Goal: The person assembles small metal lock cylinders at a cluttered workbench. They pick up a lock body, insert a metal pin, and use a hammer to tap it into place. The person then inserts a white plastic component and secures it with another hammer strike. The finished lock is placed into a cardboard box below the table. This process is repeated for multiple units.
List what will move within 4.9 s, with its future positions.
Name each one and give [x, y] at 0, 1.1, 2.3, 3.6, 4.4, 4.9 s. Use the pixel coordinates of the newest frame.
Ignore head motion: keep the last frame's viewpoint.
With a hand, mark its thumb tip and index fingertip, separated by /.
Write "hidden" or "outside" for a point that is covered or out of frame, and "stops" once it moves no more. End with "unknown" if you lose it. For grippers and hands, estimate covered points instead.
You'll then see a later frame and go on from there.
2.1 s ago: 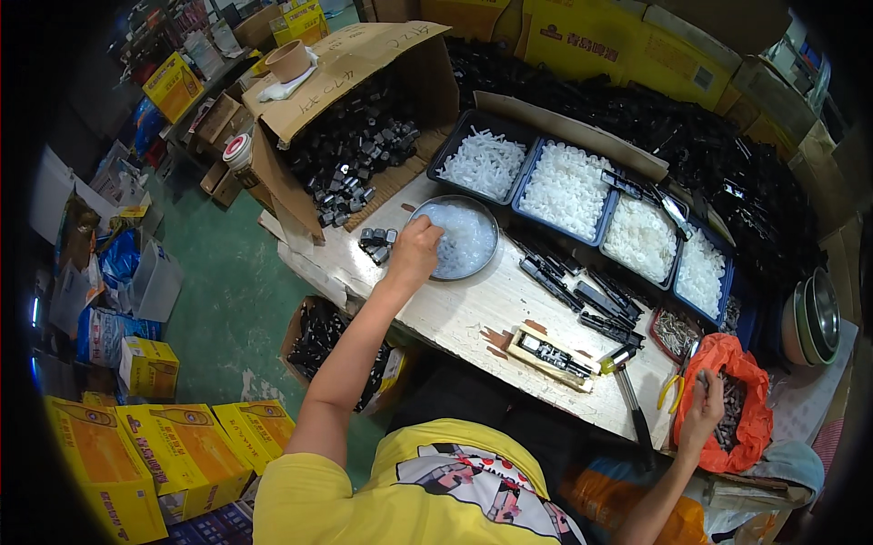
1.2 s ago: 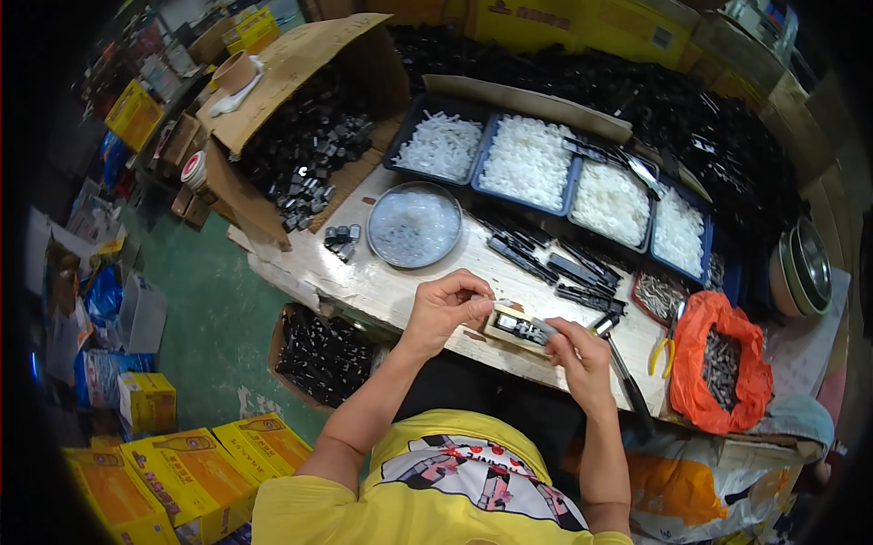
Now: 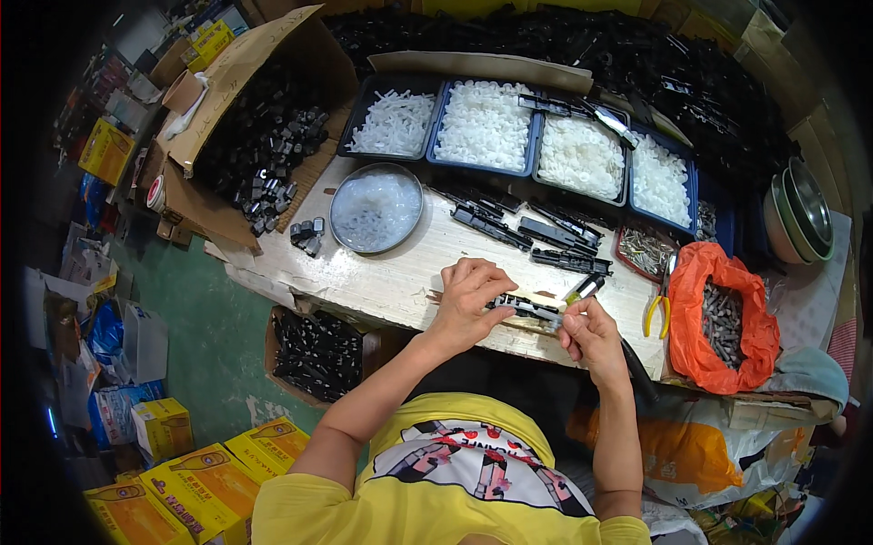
black lock cover plate: hidden hidden [550, 292] [508, 301] [518, 303] [516, 301]
yellow-tipped hammer: [595, 290] [595, 290] [595, 290] [595, 290] [571, 339] [582, 336]
left hand: [509, 313]/[512, 291] [507, 312]/[508, 310] [512, 304]/[514, 288] [482, 311]/[515, 301] stops
right hand: [565, 315]/[566, 318] [551, 313]/[560, 315] [564, 301]/[558, 280] [603, 317]/[613, 292] [572, 346]/[578, 334] [580, 337]/[587, 326]

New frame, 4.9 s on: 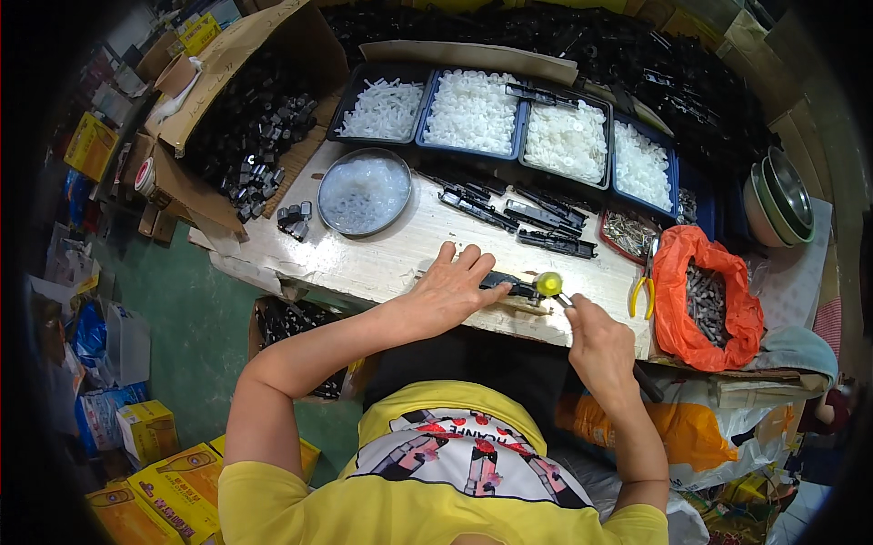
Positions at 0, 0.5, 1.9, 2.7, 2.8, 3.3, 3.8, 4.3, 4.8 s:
black lock body: [516, 289] [516, 289] [516, 289] [508, 247] [483, 247] [470, 282] [468, 295] [406, 345] [305, 368]
black lock cover plate: [503, 282] [495, 281] [495, 281] [496, 252] [475, 255] [465, 287] [463, 301] hidden hidden
yellow-tipped hammer: [572, 312] [565, 308] [529, 319] [605, 315] stops
yellow-handled pliers: [644, 285] [644, 285] [644, 285] [646, 274] [646, 277] [538, 307] [517, 318] [520, 327] [631, 290]
left hand: [475, 293]/[508, 285] [465, 284]/[495, 259] [422, 300]/[417, 238] [492, 257]/[502, 228] [472, 232]/[481, 208] [479, 284]/[485, 270] [483, 300]/[480, 290] [413, 348]/[414, 338] [338, 382]/[329, 362]
right hand: [569, 315]/[575, 303] [561, 308]/[567, 303] [487, 304]/[496, 293] [631, 292]/[644, 287] [632, 290]/[646, 290] [532, 321]/[539, 314] [508, 334]/[519, 323] [516, 337]/[528, 326] [623, 293]/[630, 295]

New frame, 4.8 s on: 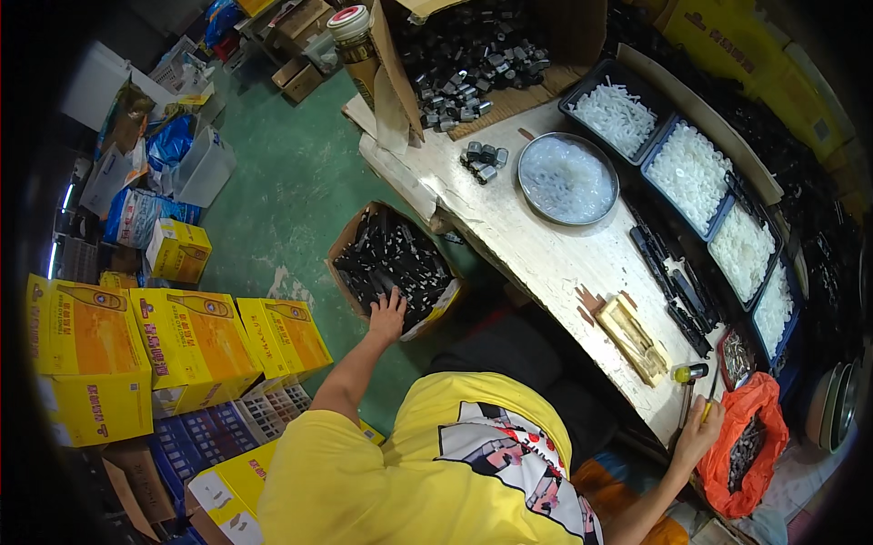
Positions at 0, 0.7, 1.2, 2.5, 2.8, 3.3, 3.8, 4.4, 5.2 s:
yellow-handled pliers: [709, 403] [720, 414] [722, 415] [717, 418] [715, 407] [717, 409] [717, 417] stops
black lock body: [652, 262] [652, 262] [652, 262] [652, 262] [652, 262] [652, 262] [652, 262] [651, 264] [657, 282]
small metal end cap: hidden hidden hidden hidden hidden hidden [464, 165] [450, 169] [453, 189]
left hand: [402, 319]/[405, 296] [374, 297]/[375, 289] [373, 293]/[375, 289] [405, 314]/[412, 297] [405, 303]/[403, 282] [470, 191]/[470, 180] [478, 187]/[477, 172] [472, 188]/[470, 170] [466, 201]/[468, 188]
right hand: [701, 402]/[703, 406] [716, 409]/[714, 422] [718, 409]/[718, 424] [711, 414]/[712, 426] [705, 406]/[711, 415] [713, 400]/[716, 403] [713, 309]/[718, 305] [661, 272]/[663, 267] [651, 290]/[651, 282]

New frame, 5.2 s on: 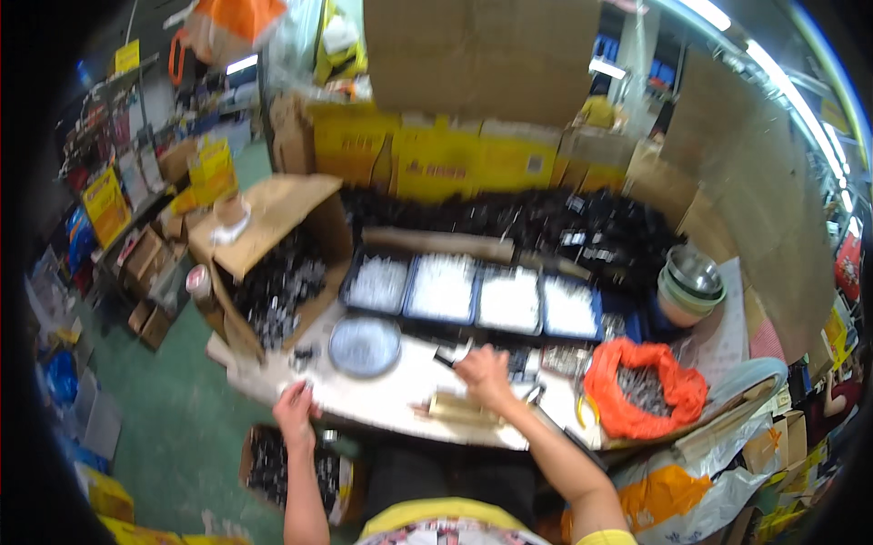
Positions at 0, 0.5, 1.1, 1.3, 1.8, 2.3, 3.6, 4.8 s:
black lock body: [464, 369] [465, 408] [474, 406] stops
small metal end cap: [303, 386] [398, 410] [452, 406] stops
left hand: [313, 390]/[311, 381] [401, 418]/[399, 405] [452, 415]/[456, 403] [450, 416]/[455, 403] [446, 407]/[441, 405] [452, 356]/[444, 349] [444, 310]/[444, 306] [472, 418]/[477, 395]
right hand: [464, 377]/[460, 372] [475, 420]/[468, 416] [473, 416]/[468, 394] [473, 417]/[467, 396] [474, 418]/[467, 403] [580, 406]/[588, 392] [567, 367]/[566, 364] [489, 410]/[485, 404]

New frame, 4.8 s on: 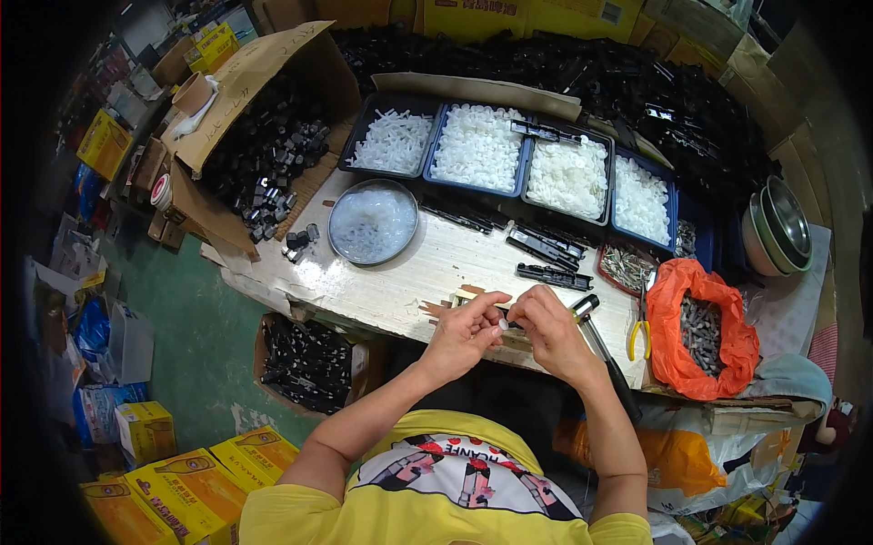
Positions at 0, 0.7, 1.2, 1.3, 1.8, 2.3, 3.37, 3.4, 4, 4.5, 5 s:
small white plastic roller: [496, 328] [505, 325] [500, 310] [501, 307] [481, 301] hidden hidden hidden hidden hidden hidden
small white plastic roller: hidden hidden hidden hidden hidden hidden [546, 176] [544, 188] [514, 325] stops
left hand: [499, 330]/[509, 300] [505, 330]/[513, 301] [497, 319]/[504, 303] [497, 317]/[501, 299] [474, 308]/[484, 294] [482, 314]/[482, 295] [549, 179]/[551, 177] [544, 191]/[547, 188] [507, 329]/[517, 317] [510, 334]/[516, 325] [507, 330]/[513, 324]
right hand: [522, 324]/[518, 318] [517, 327]/[516, 319] [504, 316]/[509, 311] [507, 313]/[511, 309] [492, 311]/[492, 308] [579, 291]/[580, 288] [627, 270]/[633, 274] [627, 270]/[634, 274] [519, 312]/[527, 315] [519, 315]/[525, 320] [517, 317]/[521, 321]

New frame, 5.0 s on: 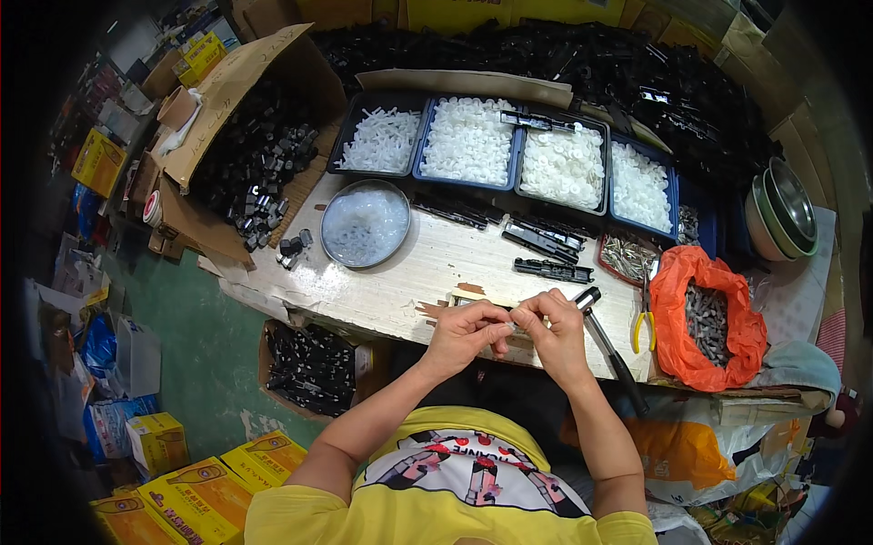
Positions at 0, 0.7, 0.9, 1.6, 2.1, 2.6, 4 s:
small white plastic roller: hidden hidden hidden hidden hidden [632, 172] [513, 318]
left hand: [505, 328]/[511, 322] [495, 312]/[498, 304] [478, 311]/[481, 291] [483, 324]/[487, 306] [611, 175]/[609, 169] [631, 181]/[629, 176] [504, 317]/[511, 311]
right hand: [515, 314]/[519, 318] [511, 316]/[512, 309] [509, 318]/[507, 311] [550, 306]/[548, 299] [614, 262]/[617, 255] [612, 264]/[614, 262] [517, 308]/[522, 308]

